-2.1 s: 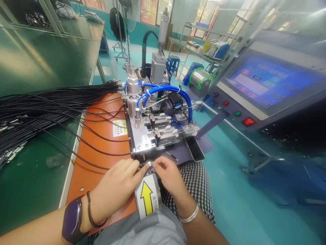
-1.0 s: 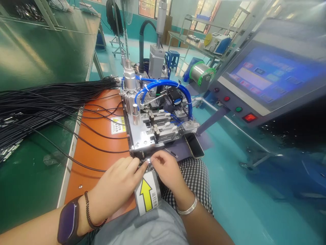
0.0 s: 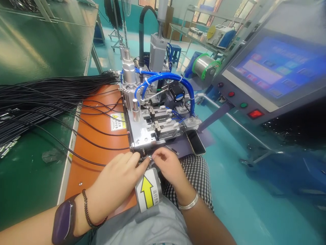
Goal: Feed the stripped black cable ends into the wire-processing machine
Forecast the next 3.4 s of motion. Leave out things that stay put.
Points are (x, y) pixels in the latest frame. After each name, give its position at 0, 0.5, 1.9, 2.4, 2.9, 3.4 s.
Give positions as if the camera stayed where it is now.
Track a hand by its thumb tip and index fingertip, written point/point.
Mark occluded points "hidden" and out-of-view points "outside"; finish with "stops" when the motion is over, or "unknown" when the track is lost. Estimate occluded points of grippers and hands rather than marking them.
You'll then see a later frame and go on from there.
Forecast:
black cable: (70, 151) (69, 155) (71, 150) (73, 150) (75, 146) (74, 151)
left hand: (133, 168)/(147, 160) (136, 175)/(146, 162) (131, 169)/(148, 160) stops

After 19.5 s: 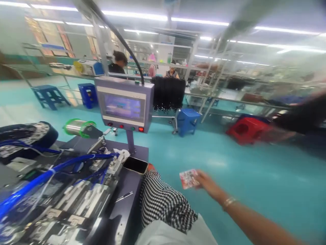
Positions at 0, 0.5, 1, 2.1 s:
white and orange snack packet: (189, 179) (151, 174) outside outside
right hand: (192, 174)/(192, 178) (154, 175)/(153, 168) outside (120, 224)/(121, 241)

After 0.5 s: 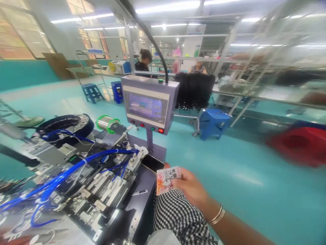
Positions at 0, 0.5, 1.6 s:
white and orange snack packet: (169, 180) outside outside
right hand: (172, 182)/(170, 173) outside (135, 225)/(135, 239)

